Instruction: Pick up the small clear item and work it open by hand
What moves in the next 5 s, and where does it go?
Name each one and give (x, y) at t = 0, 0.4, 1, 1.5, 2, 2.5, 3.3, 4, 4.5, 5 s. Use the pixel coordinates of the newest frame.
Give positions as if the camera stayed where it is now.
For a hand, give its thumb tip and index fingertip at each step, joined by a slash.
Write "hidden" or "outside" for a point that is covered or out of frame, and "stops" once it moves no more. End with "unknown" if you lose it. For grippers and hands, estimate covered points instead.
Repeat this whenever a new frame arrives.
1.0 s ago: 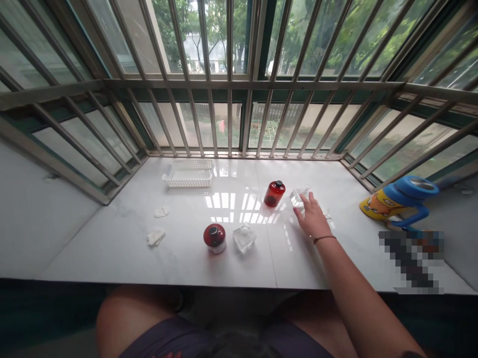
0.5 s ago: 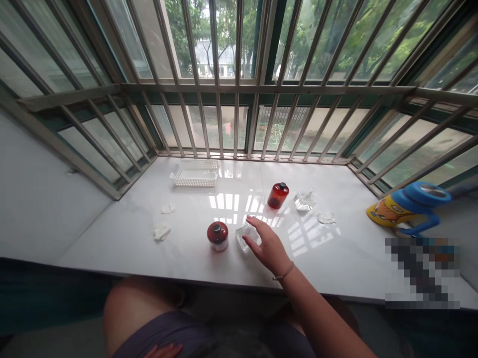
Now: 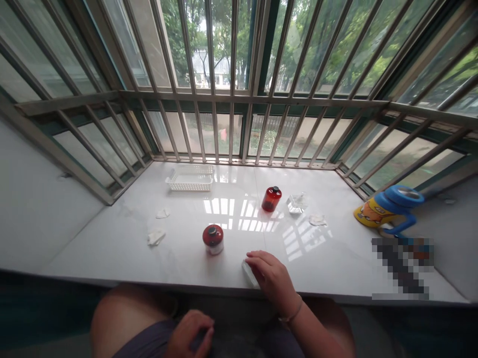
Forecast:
small clear square pump bottle: (252, 271) (264, 270) (257, 267) (254, 269) (255, 269) (254, 267) (256, 271) stops
left hand: (217, 323)/(222, 321) (259, 289)/(265, 249) (254, 281)/(258, 250) (254, 281)/(256, 255) (255, 281)/(257, 256) (257, 281)/(259, 256) (259, 284)/(259, 263) (252, 280)/(254, 258) (256, 280)/(255, 258) (257, 280)/(257, 258)
right hand: (254, 263)/(247, 262) (260, 264)/(262, 245) (256, 266)/(256, 247) (253, 269)/(251, 250) (252, 269)/(251, 252) (252, 270)/(251, 245) (273, 262)/(272, 250) (255, 277)/(257, 255) (260, 273)/(256, 255) (262, 274)/(252, 257)

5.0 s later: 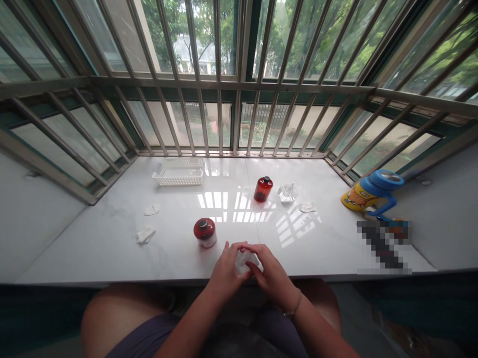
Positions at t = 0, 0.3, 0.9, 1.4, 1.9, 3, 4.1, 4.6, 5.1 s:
right hand: (253, 263)/(242, 248) (249, 266)/(243, 245) (244, 266)/(241, 245) (246, 261)/(243, 242) (248, 262)/(241, 246) (249, 262)/(249, 237) (261, 254)/(254, 236) (251, 255)/(247, 237) (254, 255)/(254, 234)

